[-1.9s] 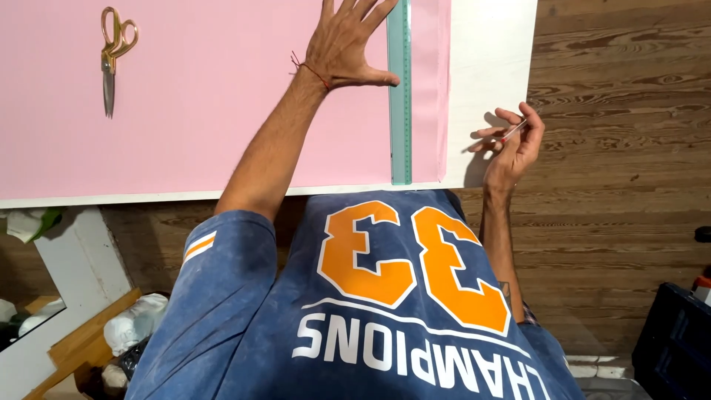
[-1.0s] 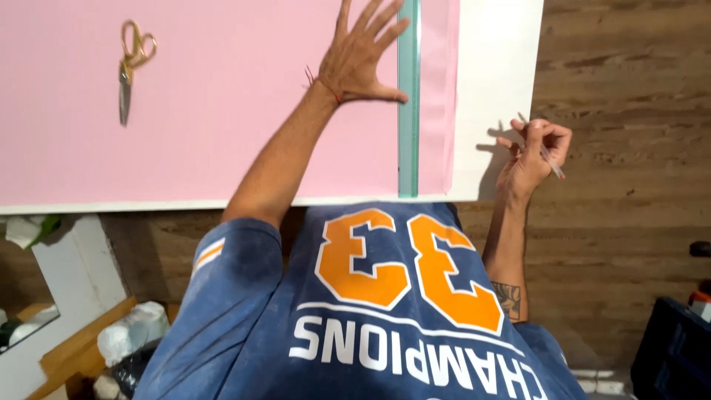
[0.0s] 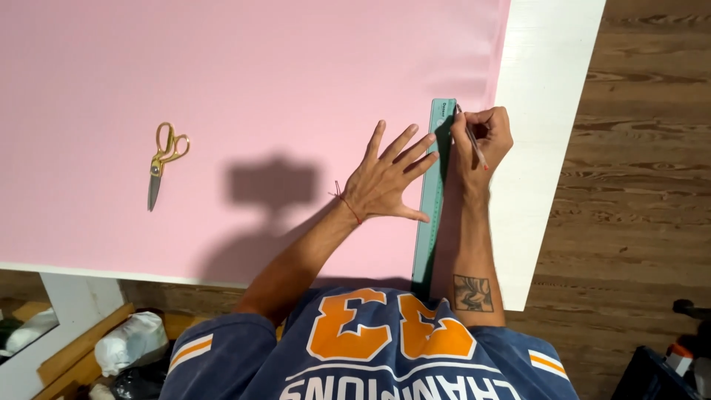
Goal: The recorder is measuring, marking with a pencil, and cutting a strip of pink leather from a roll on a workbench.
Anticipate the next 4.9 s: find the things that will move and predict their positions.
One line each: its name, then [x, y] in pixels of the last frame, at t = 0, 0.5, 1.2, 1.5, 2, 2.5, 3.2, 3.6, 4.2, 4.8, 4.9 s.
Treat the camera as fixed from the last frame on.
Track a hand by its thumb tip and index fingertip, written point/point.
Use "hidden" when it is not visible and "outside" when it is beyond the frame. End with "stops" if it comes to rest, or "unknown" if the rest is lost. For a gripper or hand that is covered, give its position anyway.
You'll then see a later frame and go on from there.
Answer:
green plastic ruler: [433, 196] [432, 186] [434, 180] [433, 180] [433, 178] [406, 195] [316, 175] [315, 170] [311, 174] [316, 181] [315, 181]
clear pen with red end: [472, 138] [463, 133] [465, 131] [463, 131] [467, 124] [503, 225] [360, 283] [358, 275] [356, 276] [361, 126] [356, 105]
left hand: [428, 222]/[435, 155] [430, 214]/[434, 146] [431, 210]/[436, 143] [429, 210]/[435, 144] [430, 205]/[435, 139] [405, 209]/[408, 142] [316, 197]/[318, 115] [319, 194]/[316, 112] [314, 199]/[313, 114] [314, 194]/[319, 122] [314, 193]/[318, 121]
right hand: [459, 115]/[467, 122] [451, 107]/[457, 115] [455, 104]/[462, 113] [455, 104]/[462, 113] [464, 97]/[469, 106] [499, 197]/[501, 187] [327, 284]/[347, 252] [327, 273]/[351, 247] [326, 276]/[349, 249] [344, 106]/[356, 111] [339, 88]/[350, 94]

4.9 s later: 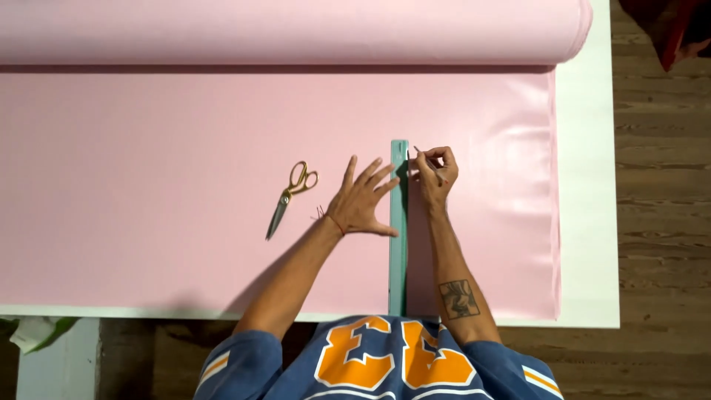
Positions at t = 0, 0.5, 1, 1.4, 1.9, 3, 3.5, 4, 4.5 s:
green plastic ruler: [399, 227] [401, 217] [400, 213] [399, 213] [399, 217] [385, 226] [360, 231] [355, 226] [354, 228]
clear pen with red end: [431, 166] [420, 166] [419, 165] [419, 165] [445, 186] [515, 285] [528, 303] [379, 328] [380, 328]
gold-handled scissors: [287, 197] [287, 197] [287, 197] [287, 197] [287, 197] [477, 264] [535, 255] [599, 268] [599, 268]
left hand: [398, 237]/[396, 180] [400, 234]/[397, 178] [400, 230]/[396, 176] [399, 230]/[395, 176] [397, 229]/[392, 171] [445, 265]/[453, 236] [372, 268]/[366, 208] [351, 279]/[357, 206] [350, 277]/[357, 203]
right hand: [418, 154]/[426, 157] [411, 151]/[419, 157] [412, 149]/[418, 156] [412, 148]/[418, 156] [435, 161]/[440, 159] [494, 274]/[491, 266] [516, 288]/[522, 284] [366, 332]/[379, 305] [365, 318]/[384, 318]

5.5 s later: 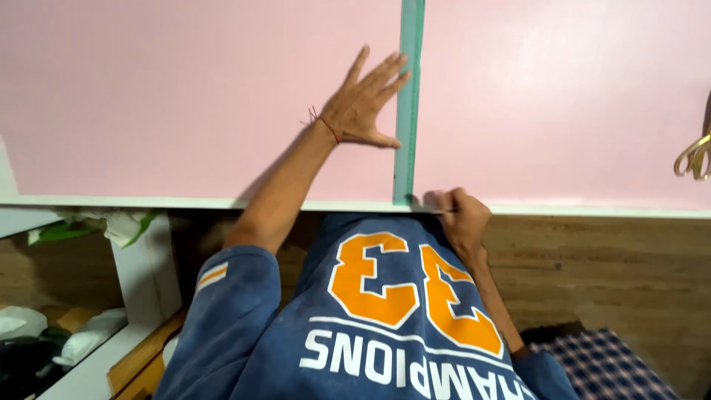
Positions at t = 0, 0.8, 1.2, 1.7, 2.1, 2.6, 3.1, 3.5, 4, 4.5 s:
green plastic ruler: [408, 94] [418, 109] [418, 103] [417, 102] [416, 106] [390, 113] [331, 126] [328, 116] stops
clear pen with red end: [441, 210] [457, 48] [454, 48] [452, 45] [450, 49] [480, 164] [388, 228] [365, 232] [368, 228] [370, 228]
left hand: [402, 154]/[410, 76] [405, 164]/[420, 95] [405, 159]/[418, 90] [405, 158]/[416, 91] [403, 161]/[415, 92] [384, 170]/[389, 93] [330, 180]/[329, 102] [323, 179]/[330, 89] [330, 176]/[333, 88] [331, 177]/[332, 87]
right hand: [444, 199]/[445, 202] [443, 27]/[454, 31] [441, 23]/[450, 31] [441, 20]/[449, 30] [440, 22]/[448, 31] [476, 130]/[472, 130] [361, 226]/[373, 201] [337, 223]/[362, 201] [342, 218]/[369, 198] [343, 219]/[369, 198]

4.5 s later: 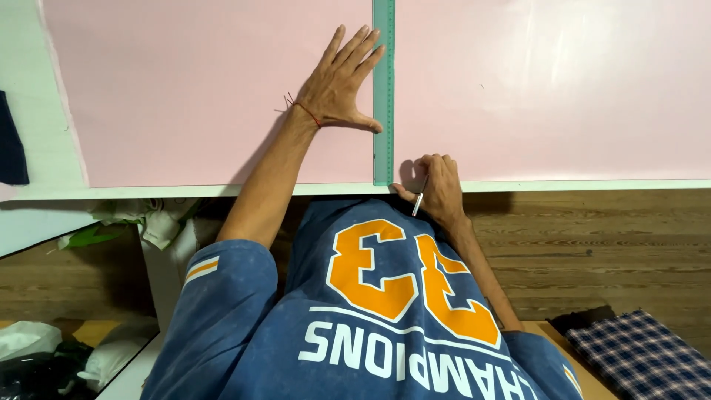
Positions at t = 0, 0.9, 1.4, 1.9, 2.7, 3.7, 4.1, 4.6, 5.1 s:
green plastic ruler: [383, 76] [401, 93] [401, 84] [399, 82] [394, 91] [375, 86] [373, 81] [375, 73] [373, 73]
clear pen with red end: [421, 194] [447, 7] [438, 19] [436, 21] [455, 33] [402, 188] [405, 198] [412, 191] [407, 189]
left hand: [385, 140]/[383, 47] [397, 152]/[401, 71] [396, 148]/[399, 65] [394, 145]/[398, 63] [389, 152]/[392, 70] [374, 143]/[374, 61] [372, 138]/[370, 57] [375, 133]/[372, 42] [375, 129]/[372, 42]
right hand: [393, 187]/[419, 164] outside outside/[435, 7] outside/[434, 8] [444, 8]/[452, 18] [372, 192]/[388, 160] [376, 188]/[390, 167] [380, 182]/[401, 165] [376, 181]/[401, 166]

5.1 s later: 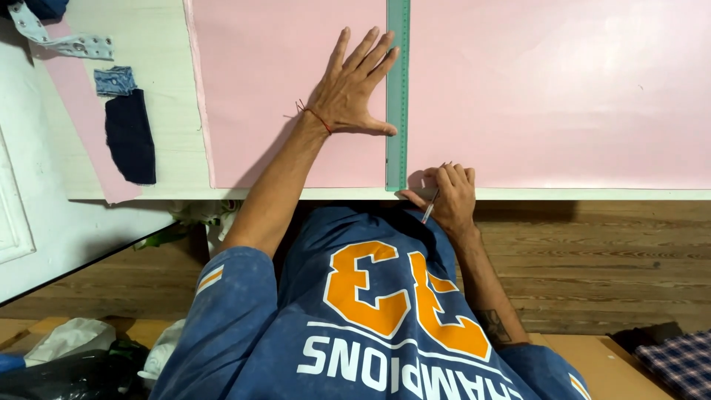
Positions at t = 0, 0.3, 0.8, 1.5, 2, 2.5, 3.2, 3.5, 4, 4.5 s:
green plastic ruler: [397, 81] [398, 81] [404, 78] [411, 87] [409, 83] [407, 80] [402, 96] [391, 96] [370, 100] [369, 94]
clear pen with red end: [432, 200] [432, 200] [508, 123] [454, 10] [448, 12] [448, 12] [454, 19] [479, 78] [437, 180] [409, 207]
left hand: [398, 139]/[396, 50] [399, 138]/[397, 49] [401, 142]/[403, 55] [407, 148]/[411, 66] [400, 143]/[407, 62] [399, 142]/[406, 60] [394, 153]/[399, 75] [385, 154]/[387, 75] [369, 158]/[366, 75] [367, 152]/[368, 69]
right hand: [399, 191]/[426, 176] [400, 193]/[427, 175] [507, 94]/[510, 95] outside outside outside/[446, 1] outside/[453, 6] [467, 40]/[471, 36] [401, 181]/[415, 152] [380, 205]/[398, 176]

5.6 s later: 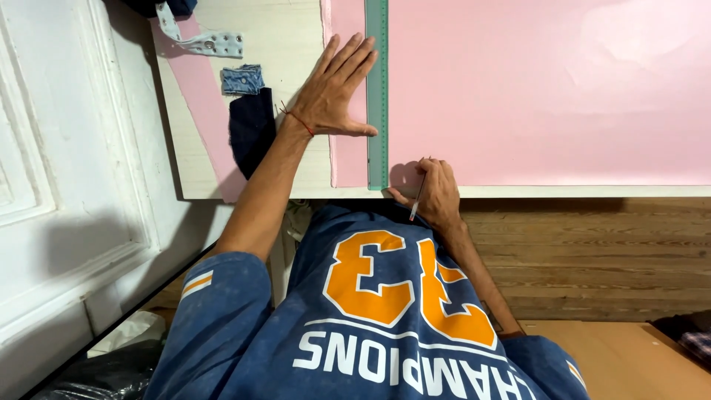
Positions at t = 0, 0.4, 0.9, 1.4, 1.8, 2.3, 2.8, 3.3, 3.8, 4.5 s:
green plastic ruler: [378, 82] [378, 81] [385, 84] [395, 64] [396, 62] [394, 59] [391, 61] [374, 69] [394, 51] outside
clear pen with red end: [419, 196] [420, 196] [466, 104] outside [438, 3] outside outside [436, 138] [456, 107] [453, 47]
left hand: [382, 138]/[376, 52] [382, 138]/[377, 50] [383, 144]/[384, 64] [395, 130]/[396, 48] [390, 125]/[392, 45] [387, 120]/[390, 40] [389, 123]/[389, 42] [401, 104]/[367, 50] [394, 92]/[374, 44] [366, 54]/outside
right hand: [391, 188]/[418, 165] [392, 189]/[418, 164] [459, 75]/[468, 70] outside outside outside outside [440, 105]/[429, 94] [455, 98]/[461, 65] [448, 29]/outside

